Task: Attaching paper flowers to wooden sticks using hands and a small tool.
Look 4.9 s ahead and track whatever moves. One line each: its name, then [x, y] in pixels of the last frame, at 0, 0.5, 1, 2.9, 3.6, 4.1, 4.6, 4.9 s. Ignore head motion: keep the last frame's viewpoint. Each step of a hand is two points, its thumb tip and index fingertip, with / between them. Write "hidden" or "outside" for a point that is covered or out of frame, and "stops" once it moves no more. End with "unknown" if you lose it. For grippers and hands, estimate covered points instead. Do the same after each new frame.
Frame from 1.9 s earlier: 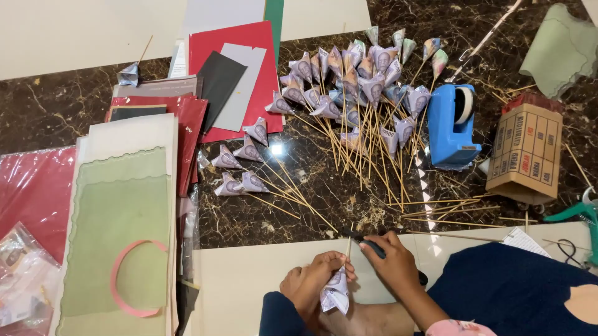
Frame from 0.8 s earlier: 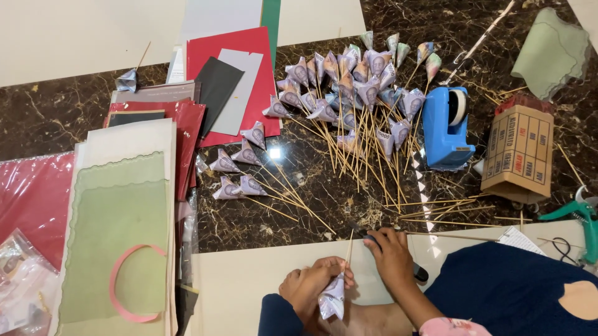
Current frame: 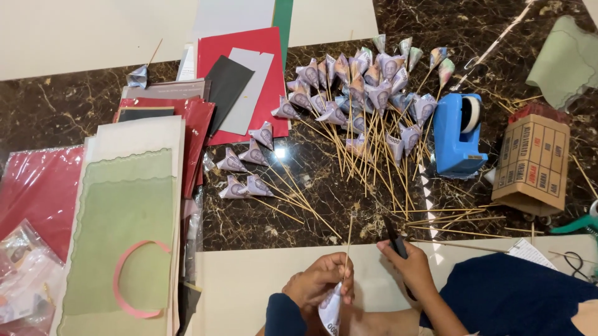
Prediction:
black utility knife: [399, 247] [395, 263] [404, 276] [422, 247] [422, 245] [440, 235] [412, 201] [401, 199]
purple banknote flower on a stick: [332, 306] [343, 306] [349, 309] [240, 215] [240, 215] [240, 215] [238, 217] [236, 219]
left hand: [347, 274]/[347, 272] [362, 285]/[360, 290] [359, 291]/[361, 290] [311, 283]/[309, 282] [309, 278]/[311, 281] [305, 278]/[306, 280] [292, 228]/[309, 193] [256, 217]/[255, 205]
right hand: [381, 246]/[381, 249] [366, 264]/[368, 259] [372, 282]/[372, 279] [403, 243]/[399, 237] [405, 239]/[402, 232] [422, 225]/[421, 217] [401, 210]/[402, 206] [392, 200]/[402, 194]

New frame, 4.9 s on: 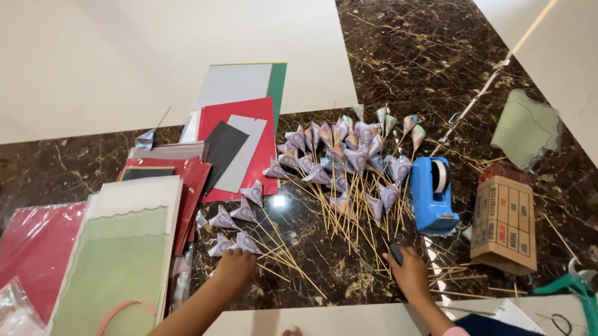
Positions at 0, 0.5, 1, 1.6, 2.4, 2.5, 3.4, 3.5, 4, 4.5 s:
black utility knife: [396, 255] [409, 253] [412, 261] [403, 263] [360, 290] [364, 280] [365, 280] [368, 271] [362, 247] [363, 257]
purple banknote flower on a stick: [228, 272] [225, 274] [227, 238] [248, 228] [244, 234] stops
purple banknote flower on a stick: [376, 208] [383, 202] [367, 210] [356, 213] outside outside outside outside [263, 335] [264, 335]
left hand: [247, 271]/[248, 258] [253, 272]/[259, 255] [258, 250]/[262, 239] [292, 283]/[296, 259] [321, 311]/[321, 311] [316, 307]/[317, 308] [305, 305]/[307, 308] [300, 304]/[302, 306] [295, 300]/[298, 303] [296, 300]/[298, 303]
right hand: [387, 256]/[397, 249] [394, 253]/[396, 251] [393, 259]/[394, 257] [385, 263]/[386, 260] [344, 295]/[341, 288] [357, 283]/[349, 266] [366, 286]/[355, 259] [370, 278]/[359, 250] [363, 247]/[349, 224] [373, 257]/[347, 234]

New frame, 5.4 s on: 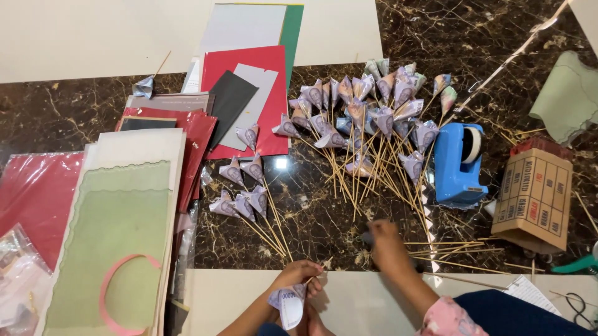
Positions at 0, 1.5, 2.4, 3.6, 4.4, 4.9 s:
black utility knife: [371, 240] [393, 272] [413, 272] [403, 263] [386, 267] [386, 276]
purple banknote flower on a stick: [290, 301] [230, 321] outside [338, 292] [354, 321] [355, 321]
bunch of bare wooden sticks: [451, 251] [451, 251] [476, 267] [505, 254] stops
left hand: [317, 271]/[323, 270] [272, 259]/[276, 256] [301, 324]/[303, 326] [341, 243]/[345, 253] [354, 263]/[359, 265] [354, 265]/[359, 267]
right hand: [372, 228]/[370, 229] [398, 290]/[403, 268] [490, 259]/[487, 261] [395, 274]/[396, 276] [380, 271]/[391, 274] [375, 278]/[387, 276]

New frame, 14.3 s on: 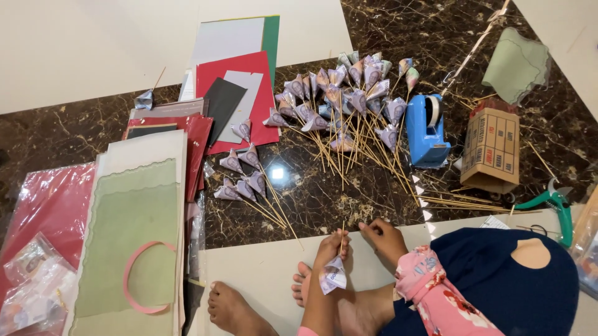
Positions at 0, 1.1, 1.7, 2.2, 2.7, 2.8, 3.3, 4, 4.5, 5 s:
purple banknote flower on a stick: [334, 273] [343, 282] [344, 283] [342, 284] [343, 284] [344, 285] [344, 284] [343, 285] [352, 279] [342, 252]
left hand: [339, 230]/[346, 233] [344, 233]/[347, 238] [344, 234]/[348, 239] [343, 233]/[348, 237] [344, 235]/[349, 238] [344, 235]/[348, 238] [343, 236]/[349, 239] [344, 236]/[348, 238] [352, 220]/[358, 209] [352, 219]/[359, 206]
right hand: [359, 226]/[367, 235] [355, 237]/[366, 235] [354, 236]/[366, 235] [353, 238]/[365, 237] [355, 239]/[368, 244] [356, 239]/[367, 243] [355, 241]/[369, 243] [352, 237]/[365, 237] [367, 218]/[369, 229] [365, 220]/[366, 231]

